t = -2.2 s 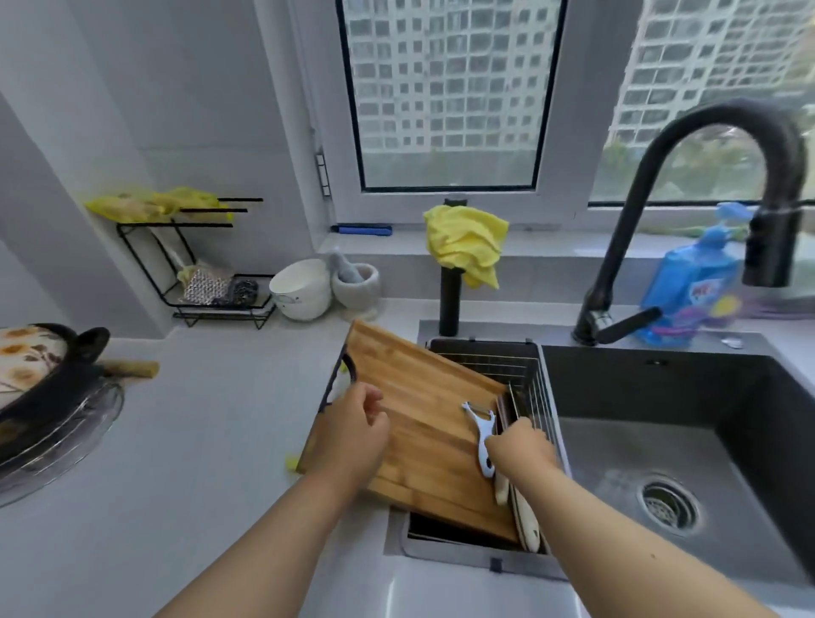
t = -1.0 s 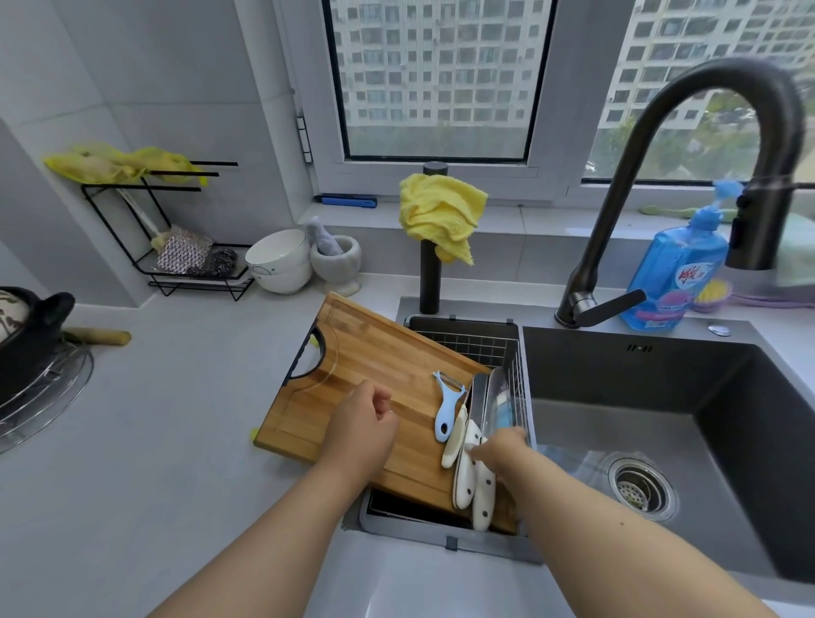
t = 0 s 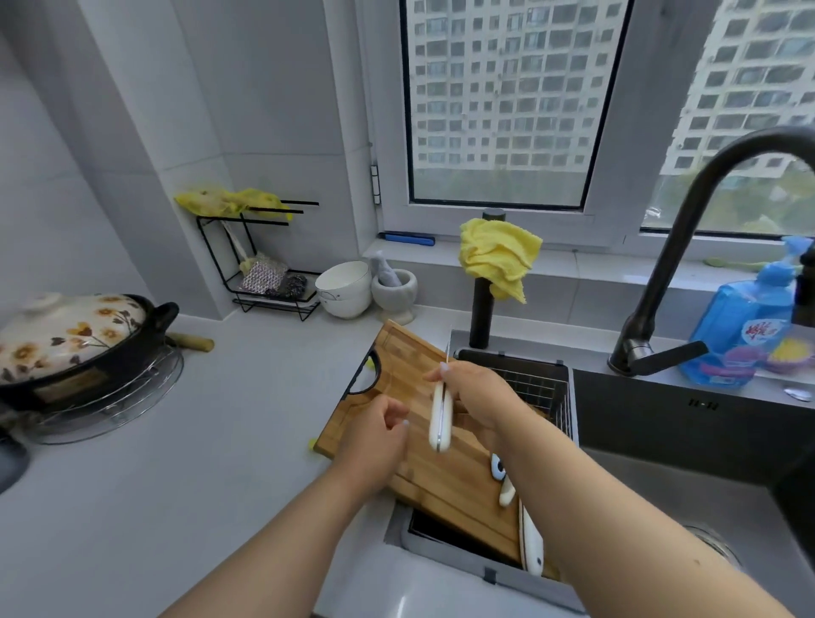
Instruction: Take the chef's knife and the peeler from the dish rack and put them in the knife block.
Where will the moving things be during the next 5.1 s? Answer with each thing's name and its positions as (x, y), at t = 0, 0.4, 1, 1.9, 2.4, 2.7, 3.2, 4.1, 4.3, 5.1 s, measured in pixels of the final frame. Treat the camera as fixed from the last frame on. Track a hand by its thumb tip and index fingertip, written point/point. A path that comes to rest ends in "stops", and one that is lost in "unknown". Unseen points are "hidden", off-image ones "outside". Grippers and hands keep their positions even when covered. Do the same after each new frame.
white-handled chef's knife: (444, 389) (404, 342) (356, 320) outside outside outside outside outside outside hidden
left hand: (404, 414)/(408, 405) (361, 395)/(379, 410) (290, 405)/(315, 420) outside outside outside outside outside outside (144, 429)/(144, 391)
right hand: (437, 371)/(423, 379) (422, 370)/(389, 337) (365, 335)/(371, 325) outside outside outside outside outside outside (202, 340)/(214, 343)

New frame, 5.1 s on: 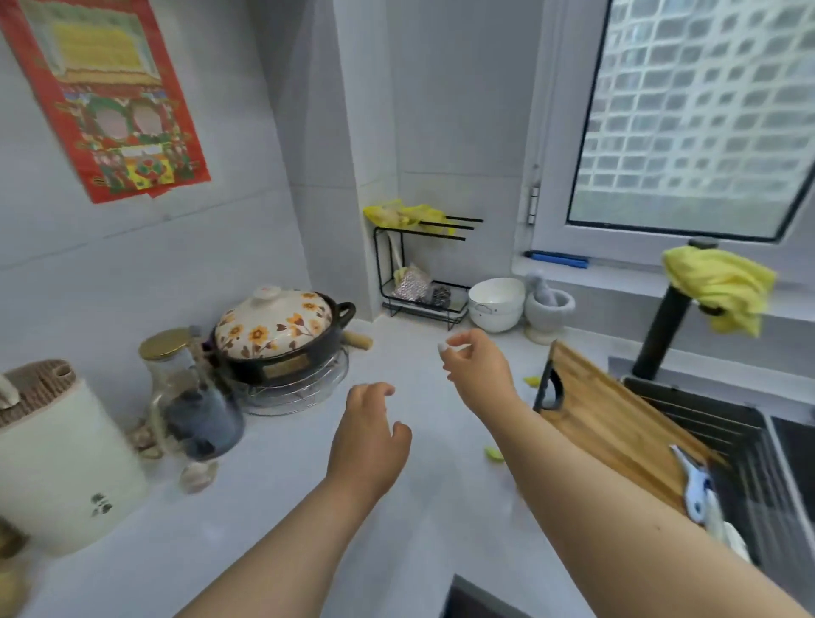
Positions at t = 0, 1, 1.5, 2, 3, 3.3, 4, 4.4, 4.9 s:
white-handled cleaver: (731, 529) (749, 530) (756, 531) (787, 503) (677, 365) (555, 332) (47, 317) outside outside
left hand: (397, 416)/(392, 382) (593, 452)/(591, 433) (614, 457)/(612, 439) (626, 463)/(623, 445) (528, 432)/(526, 411) (443, 419)/(442, 396) (103, 481)/(93, 447) outside (2, 442)/outside
right hand: (441, 342)/(447, 345) (710, 529)/(760, 546) (699, 554)/(745, 546) (749, 498)/(766, 491) (631, 346)/(629, 335) (524, 291)/(536, 297) (106, 261)/(132, 272) outside outside

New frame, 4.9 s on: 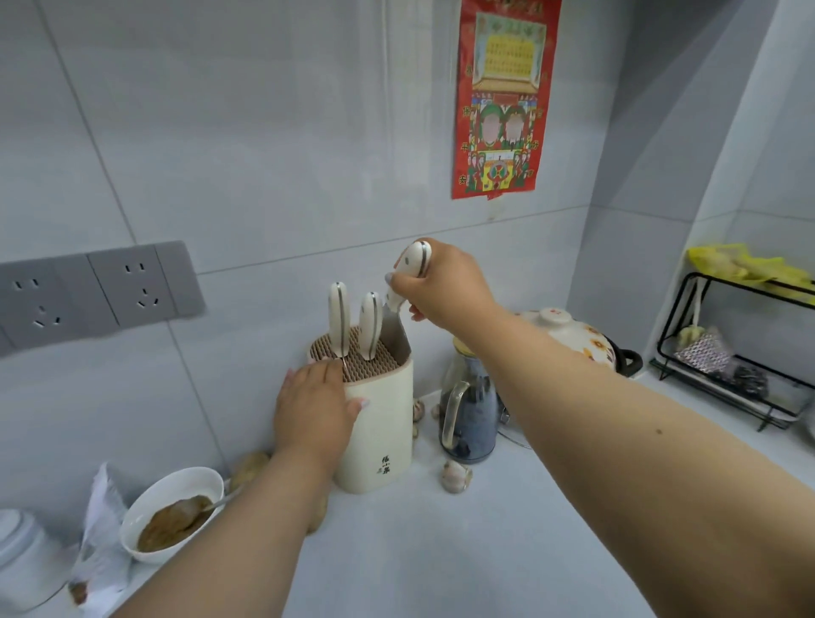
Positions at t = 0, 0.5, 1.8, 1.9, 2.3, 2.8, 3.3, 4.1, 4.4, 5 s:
white-handled cleaver: (399, 303) (387, 303) (381, 317) stops
left hand: (365, 389)/(338, 353) (362, 402)/(334, 370) (433, 411)/(433, 389) (475, 417)/(477, 401) (793, 521)/(789, 498) outside outside outside outside outside
right hand: (392, 273)/(405, 275) (382, 293)/(386, 296) (456, 319)/(463, 340) (501, 331)/(504, 357) outside outside outside outside outside outside

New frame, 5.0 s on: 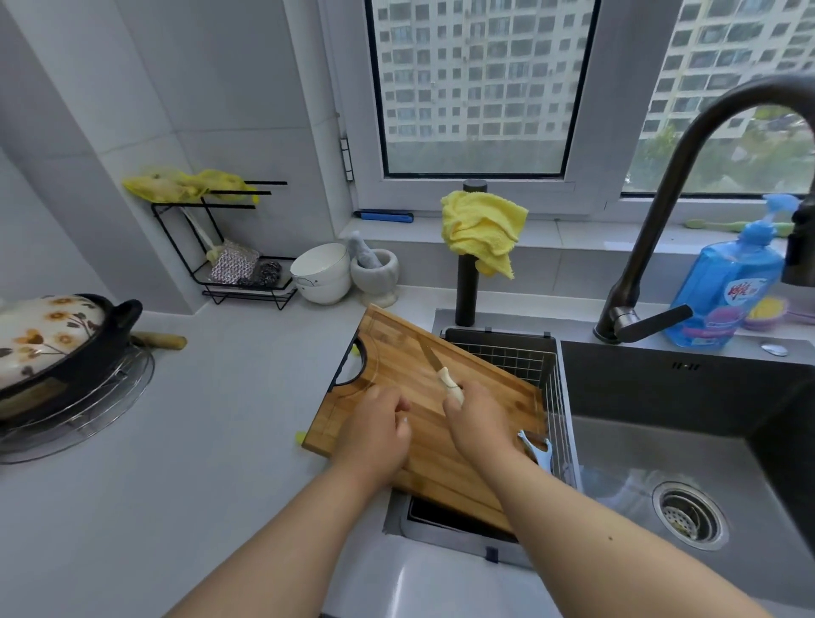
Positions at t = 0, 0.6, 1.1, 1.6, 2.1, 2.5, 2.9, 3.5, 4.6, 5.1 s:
small cream paring knife: (444, 375) (386, 360) (23, 382) outside outside outside outside outside hidden hidden
light blue peeler: (540, 456) (540, 456) (540, 456) hidden hidden hidden hidden hidden (531, 438) (475, 442)
left hand: (405, 407)/(412, 400) (316, 428)/(327, 418) (79, 492)/(105, 475) outside outside outside outside outside (422, 400)/(419, 375) (424, 394)/(421, 370)
right hand: (449, 392)/(450, 385) (398, 369)/(402, 355) (115, 365)/(107, 346) outside outside outside outside outside (509, 455)/(521, 458) (476, 432)/(473, 431)

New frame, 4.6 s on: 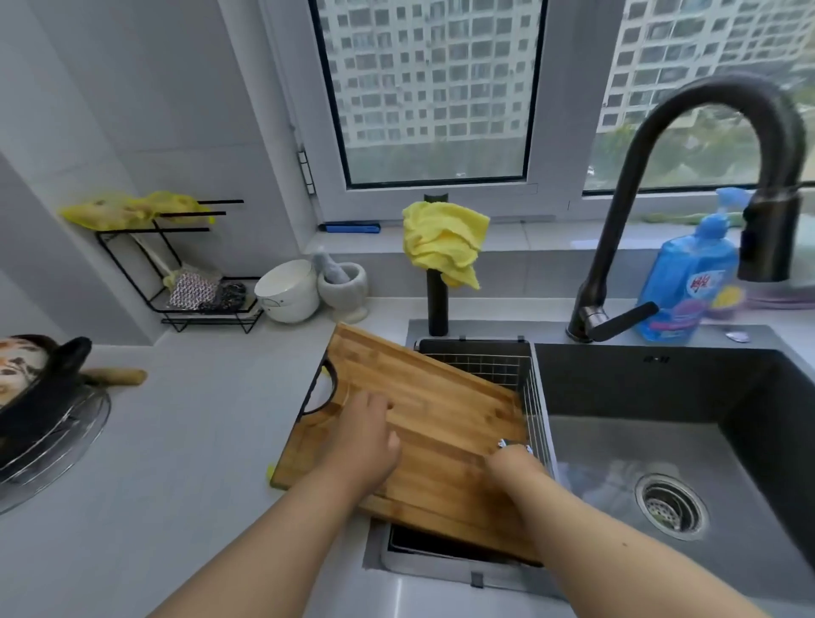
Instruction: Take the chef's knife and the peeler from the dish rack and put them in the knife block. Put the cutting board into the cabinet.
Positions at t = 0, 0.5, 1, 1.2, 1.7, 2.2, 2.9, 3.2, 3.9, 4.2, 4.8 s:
light blue peeler: (512, 447) (453, 458) (399, 413) (386, 403) (304, 317) (229, 259) (176, 250) (180, 256) stops
left hand: (395, 423)/(391, 396) (397, 417)/(393, 391) (391, 404)/(382, 394) (369, 383)/(366, 366) (300, 322)/(305, 325) (219, 248)/(225, 257) (171, 261)/(156, 257) (240, 294)/(236, 286) (267, 359)/(271, 351) (233, 448)/(231, 436) outside
right hand: (491, 467)/(504, 467) (455, 446)/(453, 445) (404, 421)/(393, 406) (391, 411)/(391, 391) (308, 322)/(313, 312) (264, 290)/(271, 272) (279, 293)/(281, 288) (294, 290)/(296, 287) (325, 323)/(326, 336) (321, 389)/(320, 412) outside

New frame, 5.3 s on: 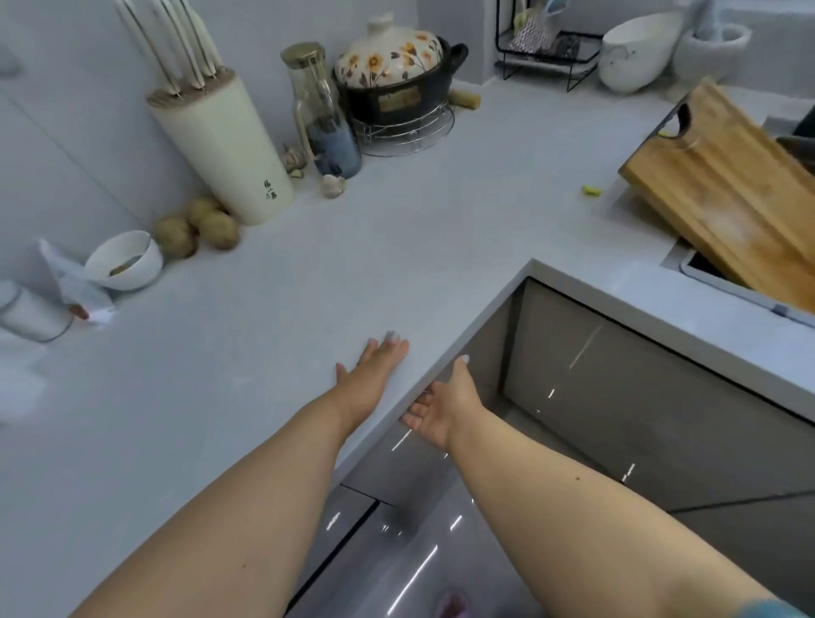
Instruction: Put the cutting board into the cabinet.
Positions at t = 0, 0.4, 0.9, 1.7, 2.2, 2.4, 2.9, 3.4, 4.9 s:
wooden cutting board: (739, 198) (739, 198) (739, 198) (739, 198) (727, 215) (757, 197) (790, 123) (788, 146) (696, 418)
glossy gray cabinet door: (427, 440) (429, 444) (547, 473) (603, 371) (603, 371) (603, 371) (603, 371) (603, 371) hidden
left hand: (400, 333)/(412, 335) (399, 341)/(409, 334) (411, 332)/(412, 349) (638, 155)/(604, 176) (694, 120)/(675, 151) (745, 85)/(709, 113) outside/(770, 76) outside (526, 433)/(558, 468)
right hand: (458, 349)/(402, 376) (475, 375)/(418, 405) (624, 395)/(569, 437) (755, 238)/(701, 260) (754, 229)/(696, 262) (786, 214)/(724, 241) outside/(752, 202) outside/(742, 232) outside

